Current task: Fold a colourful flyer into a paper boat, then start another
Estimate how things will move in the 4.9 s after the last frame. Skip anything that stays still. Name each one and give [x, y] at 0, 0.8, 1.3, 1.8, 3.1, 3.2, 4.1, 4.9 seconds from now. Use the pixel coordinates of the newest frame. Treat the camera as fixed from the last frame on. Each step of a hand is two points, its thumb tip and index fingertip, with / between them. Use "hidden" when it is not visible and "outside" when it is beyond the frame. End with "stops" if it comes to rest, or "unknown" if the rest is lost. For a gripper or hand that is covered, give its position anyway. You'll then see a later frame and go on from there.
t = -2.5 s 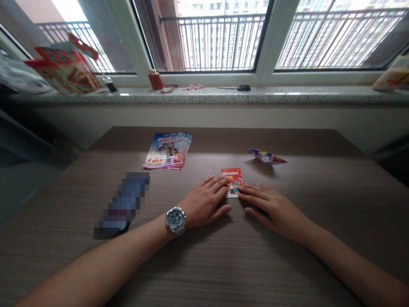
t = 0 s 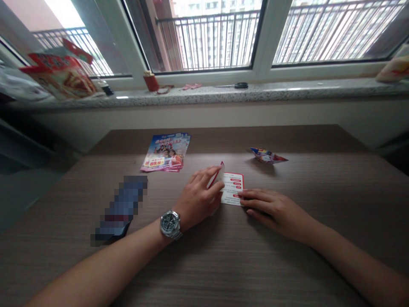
red and white folded flyer: [228, 187] [229, 187] [234, 190] stops
left hand: [219, 192]/[223, 188] [228, 206]/[235, 195] [230, 220]/[241, 203] [233, 227]/[241, 212] [233, 227]/[244, 205] [234, 227]/[243, 205] [234, 227]/[243, 207] [231, 223]/[239, 211]
right hand: [251, 211]/[238, 206] [255, 204]/[241, 197] [259, 205]/[249, 203] [253, 197]/[244, 191] [251, 207]/[238, 195] [251, 208]/[238, 196] [251, 214]/[236, 197] [251, 214]/[236, 203]

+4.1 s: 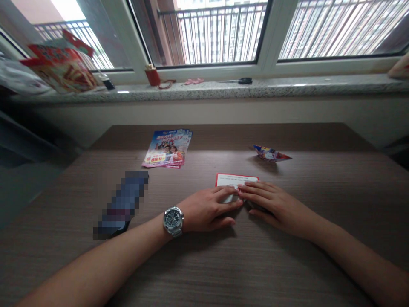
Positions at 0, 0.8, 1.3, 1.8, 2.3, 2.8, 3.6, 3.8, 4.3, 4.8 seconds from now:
left hand: [235, 224]/[245, 204] [233, 220]/[241, 208] [234, 223]/[243, 208] [233, 221]/[244, 207] [235, 224]/[244, 208] [234, 230]/[244, 209] [236, 234]/[246, 213] stops
right hand: [253, 212]/[238, 194] [253, 211]/[238, 200] [253, 212]/[238, 200] [254, 212]/[238, 200] [253, 212]/[239, 200] [254, 210]/[239, 202] [250, 208]/[239, 202] [248, 203]/[244, 202] [247, 202]/[247, 202] [254, 191]/[255, 191]

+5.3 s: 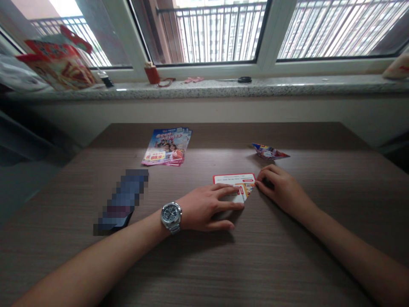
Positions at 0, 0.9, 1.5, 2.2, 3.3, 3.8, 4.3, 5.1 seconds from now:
left hand: [234, 231]/[245, 209] [233, 227]/[242, 207] [232, 223]/[245, 205] [234, 228]/[244, 208] [232, 226]/[244, 209] [233, 223]/[243, 207] [230, 208]/[237, 203] [232, 198]/[230, 186]
right hand: [257, 182]/[259, 184] [249, 205]/[241, 203] [253, 212]/[245, 213] [250, 192]/[254, 195] [252, 201]/[239, 193] [252, 204]/[239, 194] [253, 206]/[238, 199] [250, 214]/[235, 206]

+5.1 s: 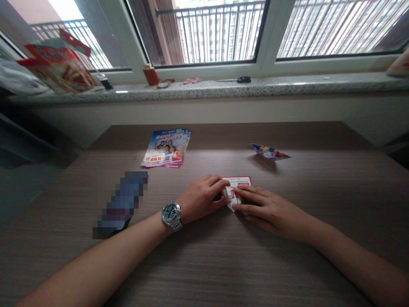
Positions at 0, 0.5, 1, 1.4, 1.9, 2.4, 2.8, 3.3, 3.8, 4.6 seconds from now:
left hand: [230, 200]/[229, 188] [229, 199]/[223, 194] [227, 203]/[234, 196] [228, 211]/[238, 198] [229, 212]/[238, 197] [229, 210]/[238, 196] [229, 210]/[238, 195] [229, 211]/[238, 195] [232, 218]/[242, 197] [232, 219]/[242, 197]
right hand: [249, 217]/[233, 208] [247, 220]/[230, 208] [251, 211]/[235, 202] [252, 212]/[238, 200] [254, 215]/[239, 206] [254, 217]/[239, 206] [254, 216]/[240, 206] [252, 215]/[239, 204] [253, 215]/[240, 202] [253, 206]/[239, 196]

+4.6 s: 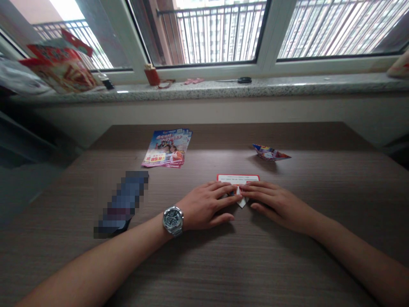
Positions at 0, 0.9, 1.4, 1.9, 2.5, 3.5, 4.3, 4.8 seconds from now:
left hand: [234, 219]/[244, 197] [235, 220]/[243, 198] [237, 227]/[246, 205] [236, 228]/[248, 206] [239, 224]/[246, 205] [237, 220]/[248, 205] stops
right hand: [254, 206]/[240, 196] [253, 207]/[238, 194] [253, 206]/[238, 191] [252, 207]/[238, 191] [252, 207]/[237, 191] [251, 200]/[237, 186] [253, 206]/[238, 194] [250, 202]/[240, 194]

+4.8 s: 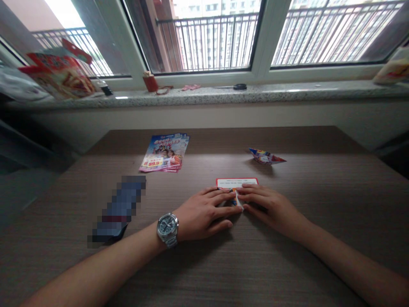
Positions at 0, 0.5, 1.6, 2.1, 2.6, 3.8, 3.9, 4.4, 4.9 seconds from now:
left hand: [233, 225]/[244, 210] [230, 216]/[244, 209] [225, 208]/[237, 201] [218, 197]/[226, 192] [219, 197]/[221, 193] [220, 195]/[223, 188] [220, 196]/[223, 188] [225, 203]/[230, 193] [235, 232]/[246, 211]

